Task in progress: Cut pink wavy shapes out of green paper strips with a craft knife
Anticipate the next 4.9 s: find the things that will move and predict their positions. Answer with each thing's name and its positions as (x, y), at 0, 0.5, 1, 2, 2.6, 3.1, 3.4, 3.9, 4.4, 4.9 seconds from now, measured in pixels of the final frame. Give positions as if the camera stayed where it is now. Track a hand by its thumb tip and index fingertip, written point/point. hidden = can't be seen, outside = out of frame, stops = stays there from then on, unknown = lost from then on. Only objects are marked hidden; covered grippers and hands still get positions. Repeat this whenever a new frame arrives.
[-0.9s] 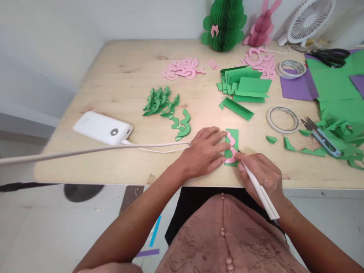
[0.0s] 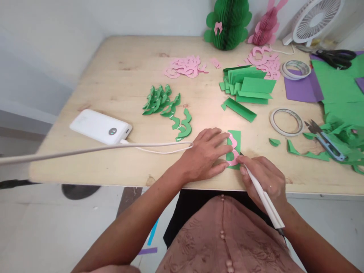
white pen: (263, 195) (262, 196) (262, 196) (284, 170) (267, 188) (266, 189) (267, 189) (284, 162) (278, 148) (274, 142)
right hand: (242, 168)/(236, 158) (242, 169)/(235, 159) (242, 169)/(235, 160) (249, 159)/(245, 154) (244, 166)/(238, 159) (244, 166)/(238, 159) (245, 167)/(238, 160) (250, 154)/(246, 155) (248, 148)/(246, 153) (246, 146)/(245, 151)

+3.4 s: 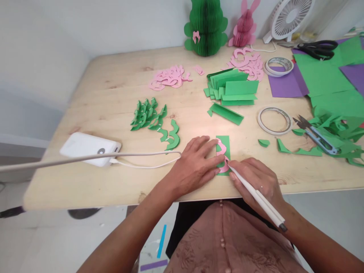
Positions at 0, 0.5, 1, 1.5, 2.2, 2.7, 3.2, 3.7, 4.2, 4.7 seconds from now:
white pen: (257, 196) (272, 164) (266, 150) (261, 144) (261, 144) stops
right hand: (234, 173)/(227, 167) (238, 160)/(236, 160) (236, 153)/(236, 158) (235, 151)/(235, 156) (235, 152)/(235, 157) (235, 152)/(235, 157) (235, 152)/(235, 157) (236, 152)/(236, 157) stops

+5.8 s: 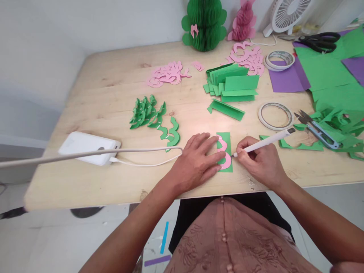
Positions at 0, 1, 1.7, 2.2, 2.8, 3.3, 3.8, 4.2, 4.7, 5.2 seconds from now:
white pen: (264, 143) (276, 147) (252, 202) (253, 202) (277, 174) (275, 167) stops
right hand: (239, 151)/(239, 156) (243, 148)/(242, 153) (237, 176)/(228, 166) (237, 176)/(228, 166) (242, 162)/(237, 158) (241, 159)/(242, 163) stops

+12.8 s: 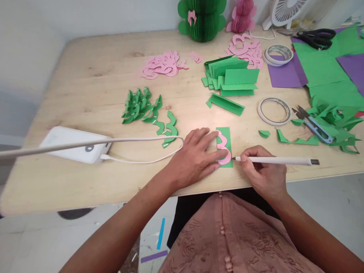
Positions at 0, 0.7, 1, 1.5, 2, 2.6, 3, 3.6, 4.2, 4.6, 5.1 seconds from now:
white pen: (276, 160) (271, 183) (260, 186) (258, 186) (258, 187) (258, 187) (258, 188) (257, 187) (278, 172) (277, 170) (270, 180)
right hand: (243, 155)/(243, 163) (240, 163)/(234, 155) (237, 164)/(229, 155) (237, 164)/(229, 156) (236, 164)/(228, 156) (236, 165)/(227, 156) (236, 165)/(228, 156) (236, 164)/(228, 157) (242, 160)/(241, 158) (242, 160)/(242, 164) (240, 164)/(235, 159)

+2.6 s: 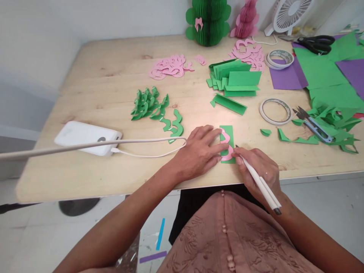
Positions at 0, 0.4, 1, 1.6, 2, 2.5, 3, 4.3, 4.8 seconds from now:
white pen: (259, 180) (259, 180) (258, 180) (278, 167) (277, 165) (271, 173) (266, 176) (276, 166) (276, 167)
right hand: (238, 159)/(230, 151) (238, 160)/(230, 151) (238, 159)/(231, 152) (244, 155)/(243, 154) (244, 155)/(244, 160) (242, 158)/(237, 154) (240, 159)/(234, 154) (244, 156)/(244, 160) (243, 156)/(243, 160)

